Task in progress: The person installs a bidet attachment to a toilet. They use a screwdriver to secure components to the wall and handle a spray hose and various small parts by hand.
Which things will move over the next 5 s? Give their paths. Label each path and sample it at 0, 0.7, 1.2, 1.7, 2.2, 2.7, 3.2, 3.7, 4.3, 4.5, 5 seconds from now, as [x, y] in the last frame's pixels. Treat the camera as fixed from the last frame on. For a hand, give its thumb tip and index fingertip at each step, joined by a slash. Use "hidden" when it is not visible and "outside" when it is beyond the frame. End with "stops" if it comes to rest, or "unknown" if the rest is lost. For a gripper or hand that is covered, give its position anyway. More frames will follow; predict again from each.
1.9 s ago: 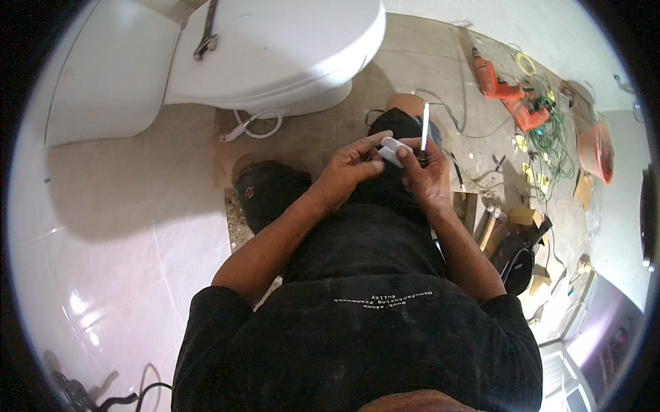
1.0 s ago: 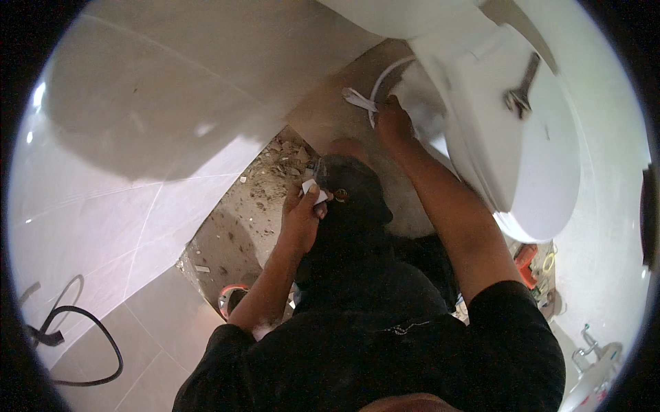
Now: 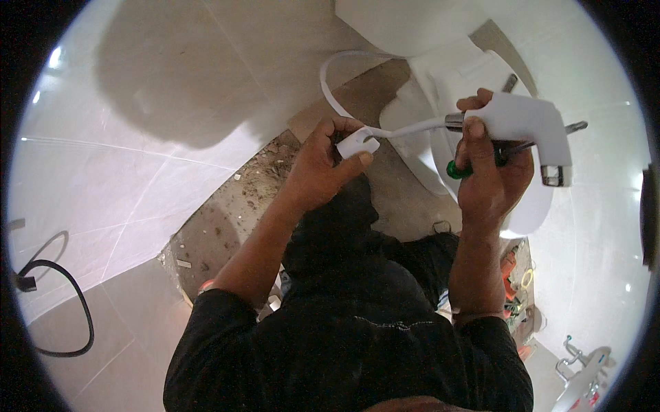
white plastic sprayer holder bracket: [357, 144] [415, 154] [438, 144] [402, 140] [303, 153] [287, 142] [352, 128] [363, 156] [387, 178] [389, 179] [369, 161]
green-handled screwdriver: [505, 152] [547, 203] [515, 177] [501, 174] [401, 145] [391, 156] [385, 160] [458, 196] [456, 185] [455, 182] [451, 213]
white bidet sprayer with hose: [519, 122] [556, 158] [523, 132] [495, 123] [390, 140] [379, 158] [379, 155] stops
small metal screw: hidden hidden hidden hidden hidden [298, 164] [362, 150] [409, 172] [404, 189] [405, 192] [376, 163]
left hand: [365, 153]/[361, 129] [416, 124]/[417, 145] [448, 120]/[442, 138] [412, 117]/[408, 128] [284, 142]/[309, 147] [264, 131]/[307, 138] [340, 117]/[375, 123] [358, 165]/[373, 134] [373, 177]/[389, 160] [377, 178]/[388, 166] [355, 164]/[373, 154]
right hand: [464, 119]/[482, 98] [519, 194]/[522, 151] [489, 169]/[482, 148] [463, 160]/[471, 141] [387, 159]/[404, 154] [386, 171]/[398, 161] [369, 162]/[371, 147] [413, 187]/[416, 183] [417, 201]/[419, 202] [414, 202]/[420, 203] [454, 204]/[447, 175]

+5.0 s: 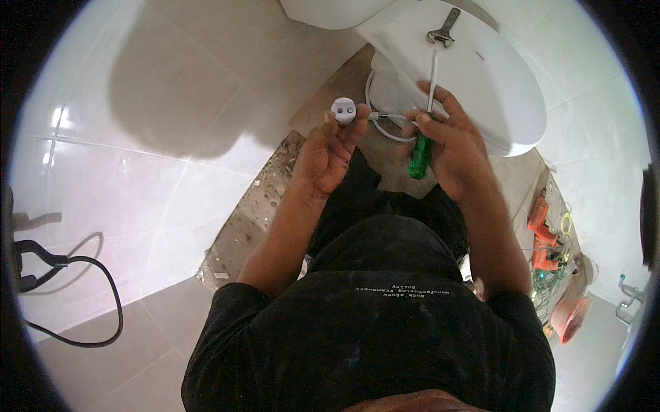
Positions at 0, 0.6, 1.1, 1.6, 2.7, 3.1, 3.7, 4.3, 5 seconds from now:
white plastic sprayer holder bracket: [343, 110] [318, 96] [328, 95] [307, 55] outside outside outside outside outside
green-handled screwdriver: [426, 126] [386, 134] [386, 126] [362, 95] outside outside outside outside outside
small metal screw: [350, 110] [327, 96] [335, 96] hidden outside outside outside hidden hidden
left hand: [329, 113]/[348, 106] [305, 98]/[321, 89] [316, 96]/[331, 88] [303, 60]/[290, 49] outside outside outside outside outside
right hand: [419, 110]/[411, 96] [401, 156]/[395, 126] [402, 144]/[395, 121] [370, 113]/[371, 91] outside outside outside outside outside

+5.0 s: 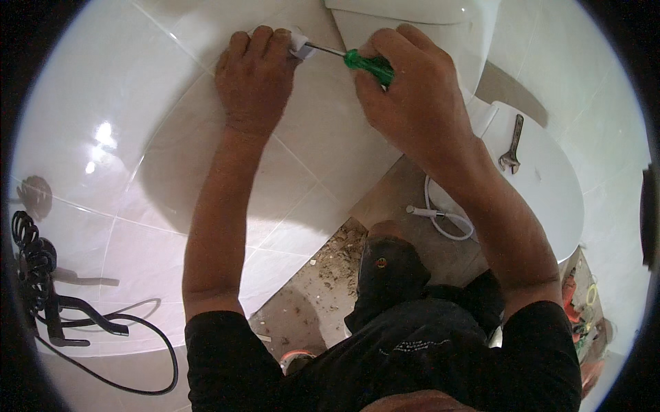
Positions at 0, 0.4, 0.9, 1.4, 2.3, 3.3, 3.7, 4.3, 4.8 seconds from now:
white plastic sprayer holder bracket: [299, 45] [307, 41] [310, 39] [308, 42] [290, 51] [288, 49] [286, 52] [285, 52] hidden
left hand: [292, 56]/[287, 34] [287, 48]/[298, 19] [283, 42]/[300, 17] [285, 45]/[299, 22] [282, 42]/[294, 24] [281, 43]/[290, 25] [279, 43]/[290, 24] [281, 42]/[289, 24] [275, 46]/[284, 29]
right hand: [369, 67]/[374, 55] [380, 57]/[380, 56] [382, 65]/[375, 55] [384, 72]/[382, 66] [369, 59]/[376, 61] [362, 64]/[368, 60] [363, 61]/[367, 47] [359, 63]/[363, 53] [348, 59]/[348, 59]

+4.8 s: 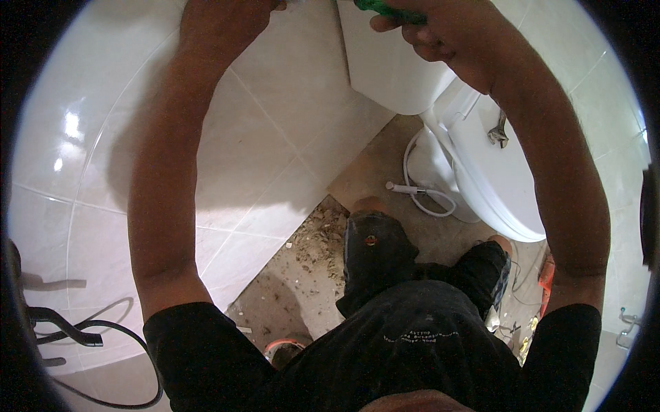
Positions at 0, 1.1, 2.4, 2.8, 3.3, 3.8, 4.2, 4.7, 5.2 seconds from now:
green-handled screwdriver: [369, 4] [587, 319] [538, 283] [542, 270] [492, 187] [465, 176] [431, 115] [352, 77] [342, 75]
small metal screw: hidden hidden hidden hidden [433, 119] [405, 115] [350, 50] [264, 25] [258, 21]
right hand: [381, 5]/[374, 9] [580, 306]/[578, 307] [531, 281]/[534, 275] [537, 272]/[548, 255] [493, 205]/[503, 179] [471, 195]/[469, 170] [445, 140]/[439, 109] [366, 104]/[362, 72] [354, 104]/[352, 70]

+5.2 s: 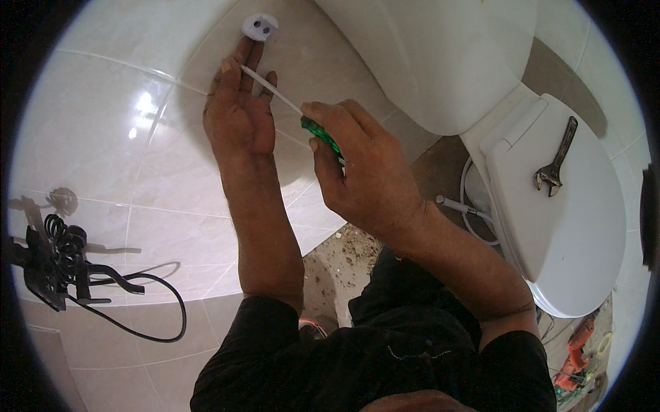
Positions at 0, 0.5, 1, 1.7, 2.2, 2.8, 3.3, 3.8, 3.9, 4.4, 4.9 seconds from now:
green-handled screwdriver: [304, 119] [309, 120] [285, 99] [342, 146] [368, 139] [374, 95] [340, 68] [320, 60] [315, 60] [293, 49] [303, 35]
small metal screw: [237, 64] hidden hidden [257, 89] [290, 81] [296, 33] [274, 28] [269, 26] [268, 26] [235, 31] hidden
left hand: [226, 59]/[241, 46] [200, 79]/[210, 70] [202, 91]/[215, 83] [242, 93]/[258, 82] [274, 83]/[293, 76] [282, 39]/[301, 33] [276, 37]/[291, 27] [269, 35]/[288, 28] [268, 37]/[287, 28] [285, 40]/[309, 26] [284, 41]/[249, 24]
right hand: [321, 148]/[315, 111] [328, 143]/[319, 109] [302, 121]/[301, 91] [356, 167]/[349, 135] [383, 160]/[376, 130] [396, 122]/[390, 89] [376, 95]/[357, 62] [345, 86]/[337, 57] [341, 86]/[333, 55] [328, 76]/[314, 34] [342, 58]/[332, 28]

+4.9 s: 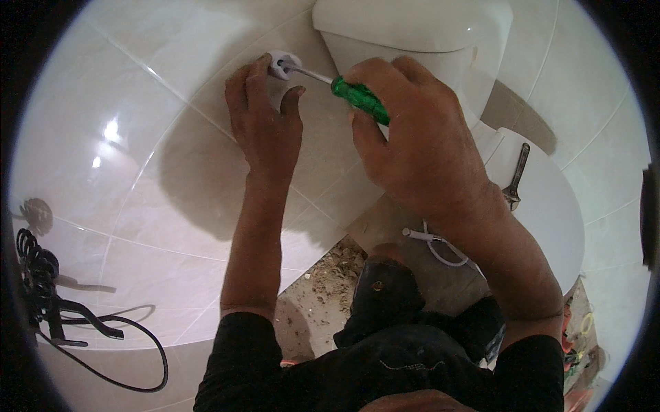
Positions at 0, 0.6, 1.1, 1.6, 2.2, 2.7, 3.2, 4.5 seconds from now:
left hand: [292, 83]/[268, 61] [284, 73]/[274, 54] [289, 71]/[278, 50] [291, 68]/[284, 47] [292, 69]/[285, 48] [290, 71]/[285, 48] [289, 71]/[283, 50] [288, 71]/[280, 51]
right hand: [368, 110]/[362, 83] [353, 108]/[355, 86] [350, 97]/[354, 74] [351, 95]/[351, 72] [375, 108]/[368, 97] [369, 100]/[365, 80] [366, 107]/[362, 90] [350, 103]/[352, 93]

